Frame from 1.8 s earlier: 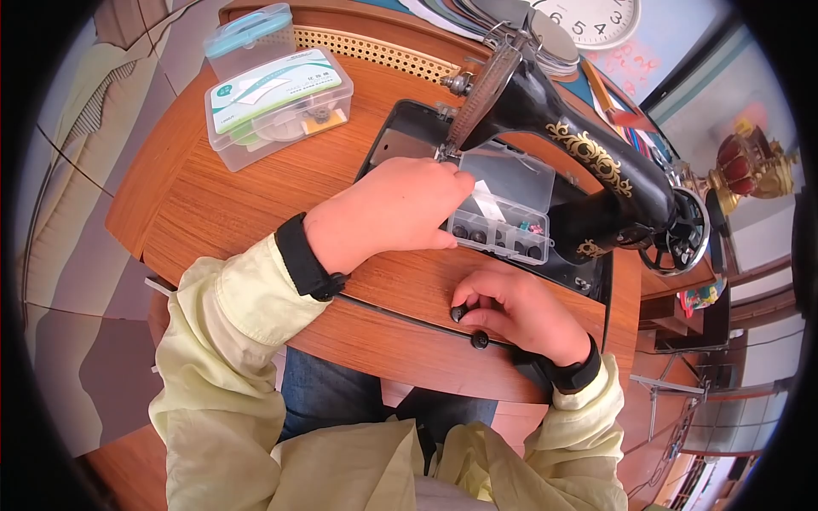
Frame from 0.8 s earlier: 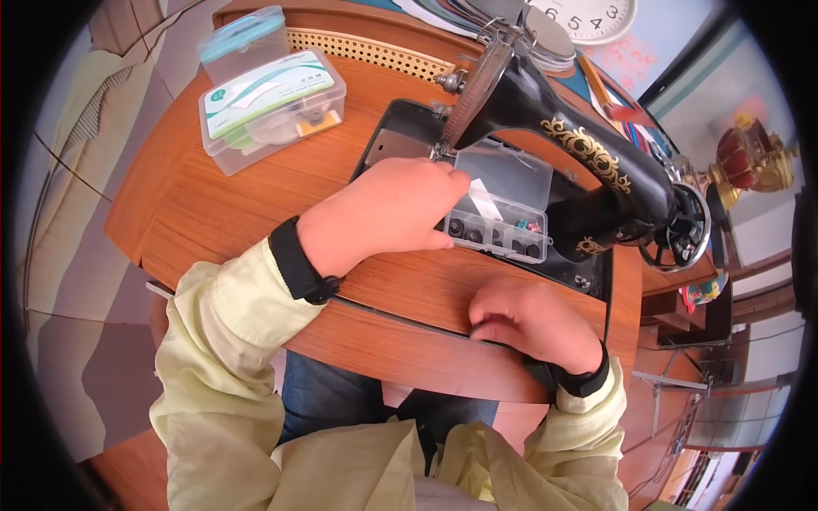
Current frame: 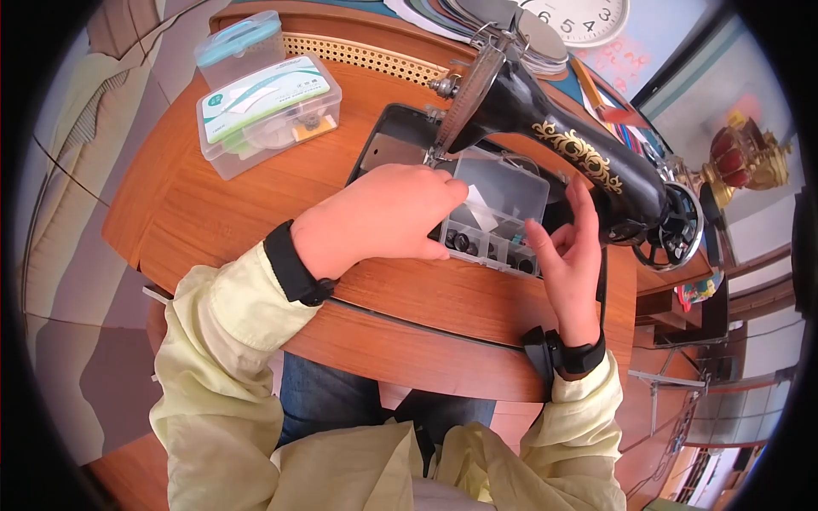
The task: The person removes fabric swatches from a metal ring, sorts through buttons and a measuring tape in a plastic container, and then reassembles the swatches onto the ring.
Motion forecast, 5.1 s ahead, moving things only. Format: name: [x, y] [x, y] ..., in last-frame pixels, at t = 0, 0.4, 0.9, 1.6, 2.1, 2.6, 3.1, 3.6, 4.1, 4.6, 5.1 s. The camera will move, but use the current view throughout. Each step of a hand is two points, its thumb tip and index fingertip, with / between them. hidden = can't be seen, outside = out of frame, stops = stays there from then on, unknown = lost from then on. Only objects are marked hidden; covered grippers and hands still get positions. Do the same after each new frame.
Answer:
small clear compartment box: [492, 238] [492, 232] [484, 240] [472, 254] [468, 253] [499, 259] [515, 274] [514, 286] [297, 77] [207, 62] [211, 88]
left hand: [435, 249]/[454, 197] [431, 239]/[465, 173] [426, 230]/[474, 157] [467, 219]/[441, 197] [427, 263]/[440, 212] [428, 281]/[454, 213] [442, 284]/[454, 217] [438, 295]/[447, 226] [266, 126]/[228, 81] [197, 97]/[173, 95] [203, 119]/[181, 125]
right hand: [530, 228]/[574, 182] [532, 222]/[580, 186] [555, 216]/[545, 199] [484, 286]/[482, 246] [470, 301]/[475, 235] [471, 298]/[481, 235] [477, 298]/[492, 240] [479, 309]/[493, 250] [494, 266]/[513, 208] [487, 264]/[505, 213] [485, 265]/[502, 212]

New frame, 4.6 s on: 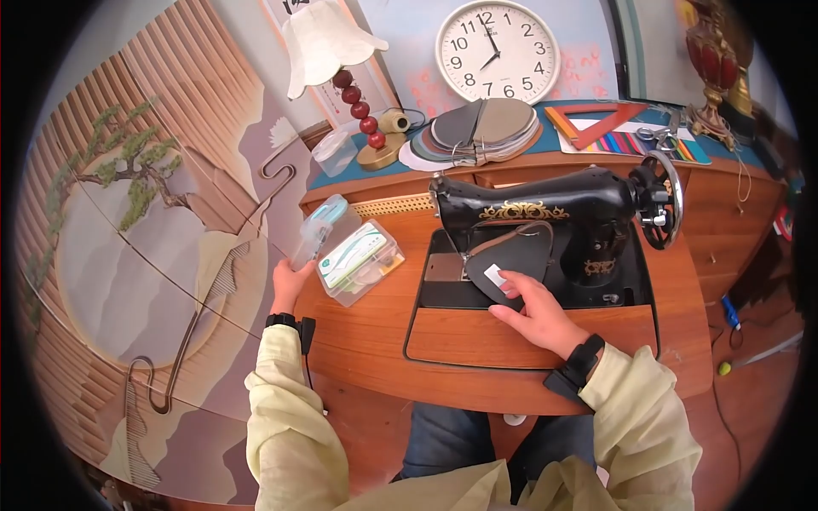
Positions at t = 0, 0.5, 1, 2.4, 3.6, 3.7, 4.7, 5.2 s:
small clear compartment box: [311, 243] [320, 257] [339, 277] stops
large clear box with labelled lid: [360, 262] [360, 262] [360, 262] [391, 275] [398, 297] [398, 295] [418, 304] [431, 270]
white thread spool: hidden hidden hidden hidden [380, 306] [382, 305] [391, 322] [404, 312]
pale green round reel: hidden hidden hidden hidden [403, 302] [403, 300] [419, 305] [427, 318]
green thread spool: hidden hidden hidden hidden [374, 330] [376, 329] [385, 309] [400, 313]
left hand: [313, 262]/[296, 262] [322, 274]/[309, 279] [349, 304]/[320, 274] [404, 322]/[374, 275] [328, 285]/[343, 276] [331, 284]/[347, 276] [352, 276]/[367, 277] [365, 252]/[388, 255]
right hand: [494, 311]/[503, 274] [496, 313]/[501, 274] [497, 317]/[499, 276] [400, 271]/[418, 286] [416, 303]/[440, 266] [418, 305]/[442, 266] [459, 330]/[463, 286] [480, 321]/[485, 269]

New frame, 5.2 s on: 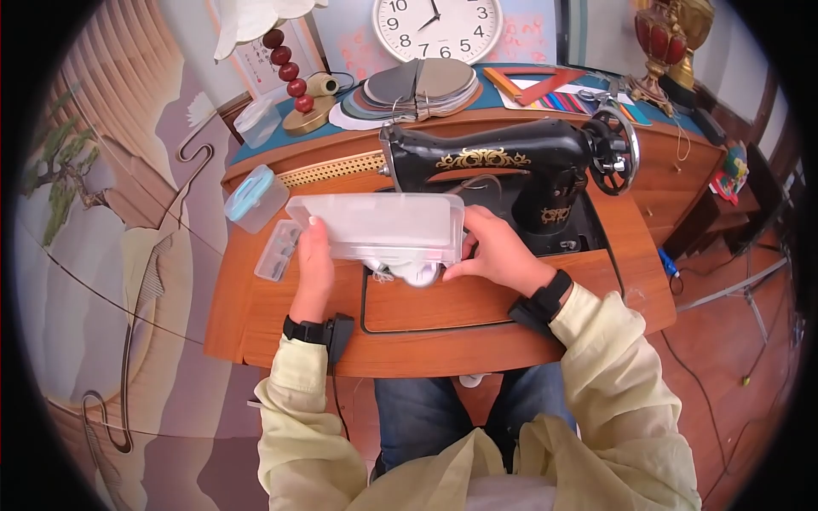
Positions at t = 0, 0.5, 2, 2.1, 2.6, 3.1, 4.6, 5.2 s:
large clear box with labelled lid: [383, 230] [388, 235] [573, 334] [571, 340] [517, 294] [512, 275] [501, 274] [501, 274]
white thread spool: [358, 281] [371, 269] [371, 269] [372, 268] hidden hidden [371, 260] [371, 260]
yellow thread spool: [406, 265] [411, 245] stops
green thread spool: [360, 280] [378, 282] hidden hidden hidden hidden hidden hidden
left hand: [309, 217]/[332, 220] [311, 218]/[353, 200] [443, 286]/[452, 276] [432, 282]/[442, 274] [414, 280]/[415, 269] [416, 281]/[418, 270] [422, 284]/[426, 271] [419, 274]/[426, 260]
right hand: [448, 277]/[446, 222] [454, 272]/[451, 217] [629, 301]/[611, 299] [627, 303]/[607, 299] [573, 251]/[549, 245] [552, 230]/[552, 242] [584, 381]/[597, 406] [509, 304]/[506, 273]

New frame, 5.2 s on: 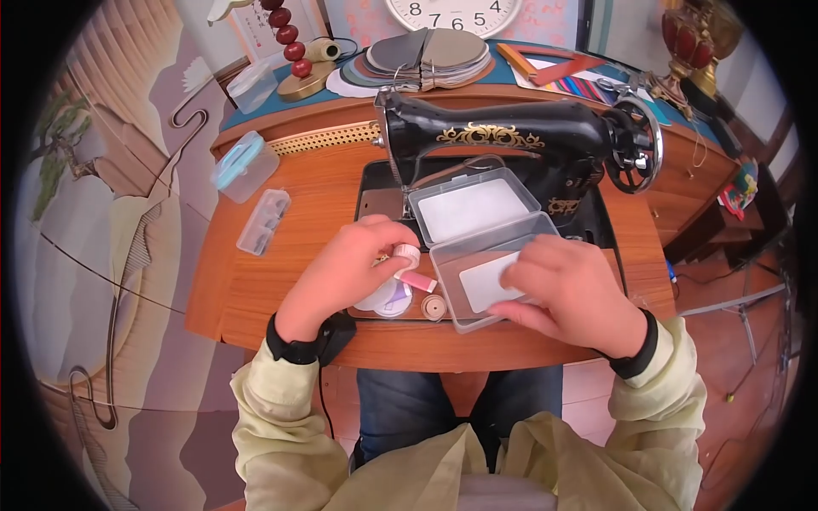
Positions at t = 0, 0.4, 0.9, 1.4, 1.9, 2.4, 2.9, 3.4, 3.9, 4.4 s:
white measuring tape with red numbers: [405, 255] [477, 184] [477, 158] [501, 155] [514, 178] [486, 125] [484, 41] [487, 161] [503, 98] [487, 152]
left hand: [408, 261]/[417, 245] [475, 193]/[479, 171] [467, 190]/[467, 180] [461, 190]/[463, 192] [495, 183]/[498, 193] [437, 155]/[440, 132] [209, 89]/[231, 56] [491, 167]/[507, 122] [347, 95]/[348, 73] [462, 157]/[471, 108]
right hand: [508, 306]/[508, 272] [470, 202]/[468, 184] [549, 118]/[537, 149] [615, 79]/[578, 92] [514, 186]/[500, 141] [684, 86]/[679, 83] [729, 105]/[723, 99] [521, 184]/[504, 139] [722, 105]/[709, 86] [562, 147]/[530, 117]

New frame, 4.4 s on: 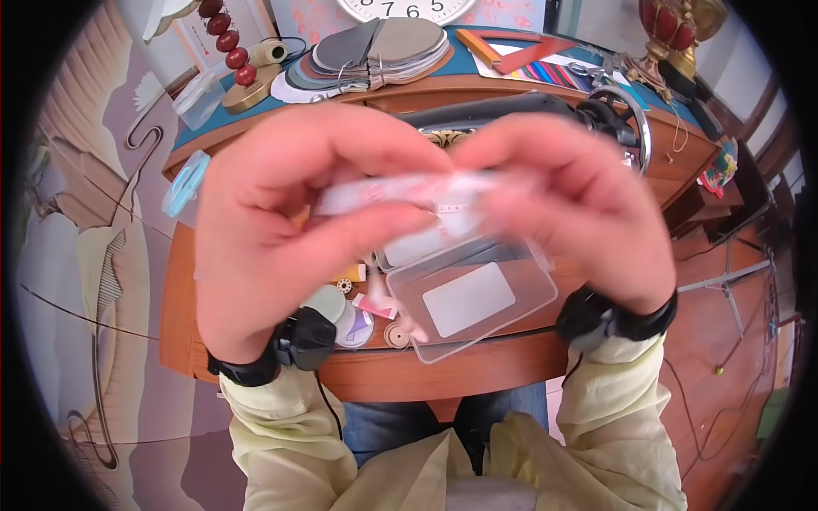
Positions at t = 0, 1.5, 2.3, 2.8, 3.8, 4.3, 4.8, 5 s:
white measuring tape with red numbers: [428, 198] [466, 126] [458, 211] [440, 125] [387, 104] [392, 107] [406, 172] [442, 181]
left hand: [393, 210]/[403, 134] [316, 190]/[350, 190] [449, 226]/[471, 154] [328, 153]/[345, 145] [255, 110]/[267, 85] [260, 110]/[268, 83] [341, 127]/[357, 106] [400, 157]/[429, 133]
right hand: [537, 183]/[491, 136] [559, 101]/[558, 122] [483, 183]/[485, 177] [547, 100]/[543, 115] [526, 122]/[508, 114] [532, 158]/[498, 96] [485, 228]/[447, 171] [473, 226]/[460, 208]

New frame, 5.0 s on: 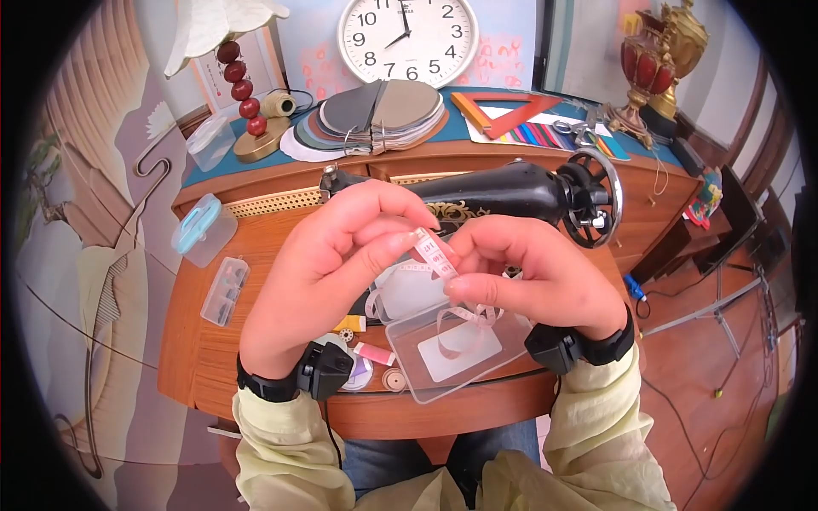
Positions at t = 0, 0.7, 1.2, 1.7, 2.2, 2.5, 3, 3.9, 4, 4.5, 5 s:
white measuring tape with red numbers: [435, 255] [438, 249] [435, 248] [426, 237] [426, 237] [411, 276] [431, 280] [463, 279] [466, 273] [437, 326] [426, 333]
left hand: [404, 238]/[426, 218] [406, 243]/[411, 219] [403, 252]/[410, 226] [371, 218]/[368, 195] [365, 213]/[380, 199] [382, 243]/[381, 215] [433, 275]/[421, 222] [462, 285]/[463, 247] [460, 281]/[464, 259] [459, 268]/[461, 258] [457, 275]/[464, 266]
right hand: [458, 289]/[449, 274] [472, 271]/[471, 277] [478, 266]/[477, 275] [481, 266]/[477, 270] [478, 262]/[474, 267] [471, 280]/[467, 277] [469, 282]/[449, 241] [474, 289]/[471, 262] [477, 281]/[474, 254] [471, 271]/[464, 243] [475, 286]/[452, 255]

